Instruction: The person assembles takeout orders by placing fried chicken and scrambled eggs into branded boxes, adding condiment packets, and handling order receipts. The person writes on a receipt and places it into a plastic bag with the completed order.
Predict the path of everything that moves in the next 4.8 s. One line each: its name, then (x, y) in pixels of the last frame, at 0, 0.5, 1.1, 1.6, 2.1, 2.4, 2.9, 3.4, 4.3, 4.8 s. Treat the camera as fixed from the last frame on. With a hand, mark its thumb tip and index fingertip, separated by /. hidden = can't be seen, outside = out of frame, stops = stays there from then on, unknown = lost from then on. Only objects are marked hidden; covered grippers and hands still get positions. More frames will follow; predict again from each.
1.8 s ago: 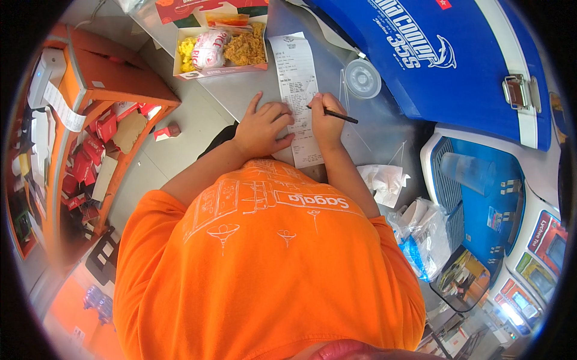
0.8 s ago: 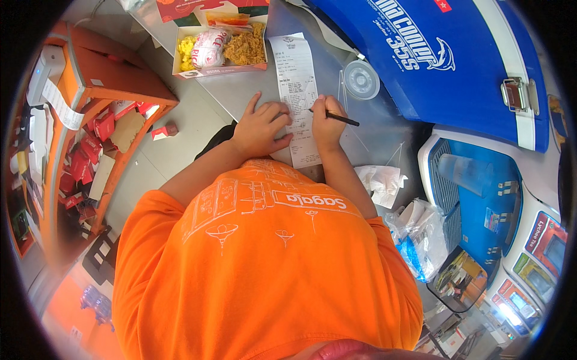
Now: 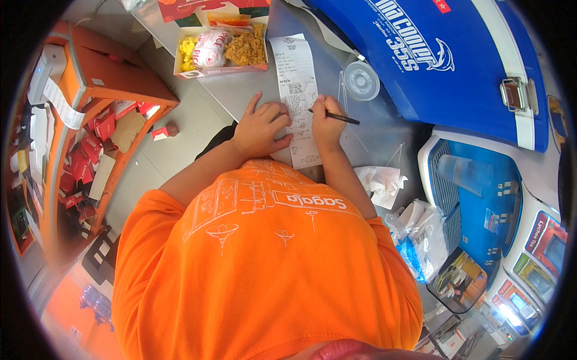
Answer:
black pen: (335, 116) (340, 140) (321, 150) (341, 150) (328, 147) (334, 156) (328, 160) (317, 86) stops
left hand: (287, 137)/(285, 125) (292, 141)/(290, 111) (295, 145)/(292, 109) (295, 146)/(302, 113) unknown
right hand: (319, 96)/(320, 111) (324, 117)/(320, 125) (306, 130)/(308, 137) (325, 128)/(323, 136) (314, 127)/(316, 134) (319, 136)/(320, 144) (311, 141)/(314, 147) (323, 75)/(330, 62) outside (279, 43)/(276, 12)

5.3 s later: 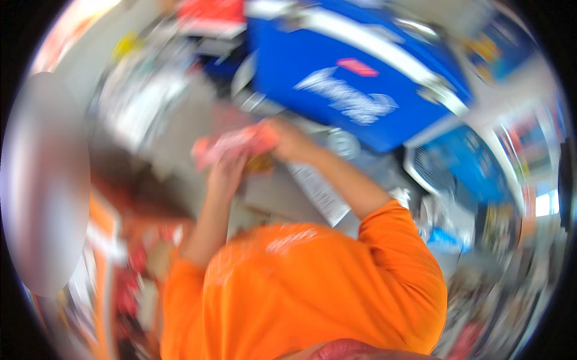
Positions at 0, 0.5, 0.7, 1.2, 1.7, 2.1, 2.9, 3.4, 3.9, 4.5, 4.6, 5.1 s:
red takeout box with fried chicken, rice and egg: (238, 151) (229, 165) (227, 163) (232, 165) (228, 158) (240, 161) stops
left hand: (230, 158)/(230, 145) (176, 148)/(192, 154) (185, 147)/(197, 150) (188, 172)/(197, 171) (168, 169)/(177, 165) (211, 185)/(212, 176) (297, 285)/(293, 286) (434, 278)/(432, 275) (496, 239)/(501, 234) (489, 237)/(490, 235) (489, 237)/(489, 236) (492, 248)/(494, 243)
right hand: (264, 152)/(253, 149) (248, 171)/(242, 149) (251, 170)/(242, 145) (255, 189)/(249, 163) (259, 182)/(259, 159) (305, 223)/(307, 219) (388, 307)/(391, 304) (444, 322)/(446, 320) (453, 320)/(455, 319) (477, 293)/(479, 291) stops

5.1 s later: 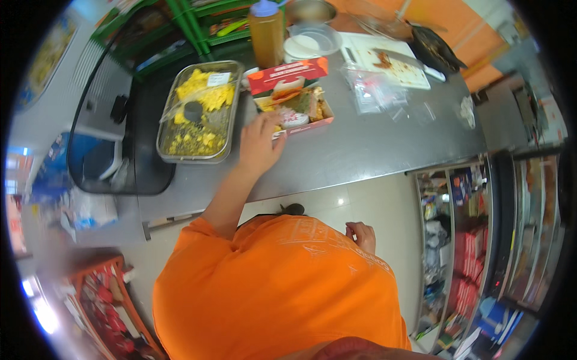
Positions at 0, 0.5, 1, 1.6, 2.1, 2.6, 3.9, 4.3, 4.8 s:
orange sauce packets: (286, 95) (278, 100) (303, 89) (304, 89) (301, 91) (302, 92) hidden hidden hidden
left hand: (282, 136)/(281, 121) (236, 267)/(233, 263) (227, 288)/(224, 287) (227, 260)/(225, 257) (217, 260)/(215, 259) (225, 263)/(223, 261) (158, 296)/(159, 295) (173, 320)/(177, 322) (130, 296)/(133, 297)
right hand: (349, 229)/(349, 226) (290, 96)/(284, 94) (318, 84)/(318, 80) (318, 85)/(318, 82) (315, 86)/(315, 83) (314, 86)/(312, 82) (94, 275)/(90, 276) (83, 263)/(79, 263) (77, 233)/(75, 228)

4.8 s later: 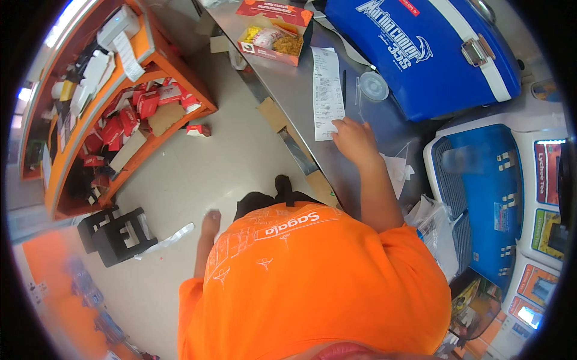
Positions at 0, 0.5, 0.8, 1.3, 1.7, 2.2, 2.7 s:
orange sauce packets: (284, 28) (284, 28) (284, 28) (284, 28) (288, 28) (284, 14) (282, 12)
left hand: (218, 213)/(216, 213) (257, 127)/(260, 118) (272, 114)/(278, 101) (261, 55)/(267, 44) (278, 32)/(282, 24) (283, 20)/(282, 18) (280, 17)/(280, 15)
right hand: (334, 138)/(335, 123) (328, 151)/(335, 131) (325, 153)/(335, 131) (330, 153)/(341, 143) (336, 156)/(345, 150) (338, 152)/(345, 147) (339, 152)/(346, 147)

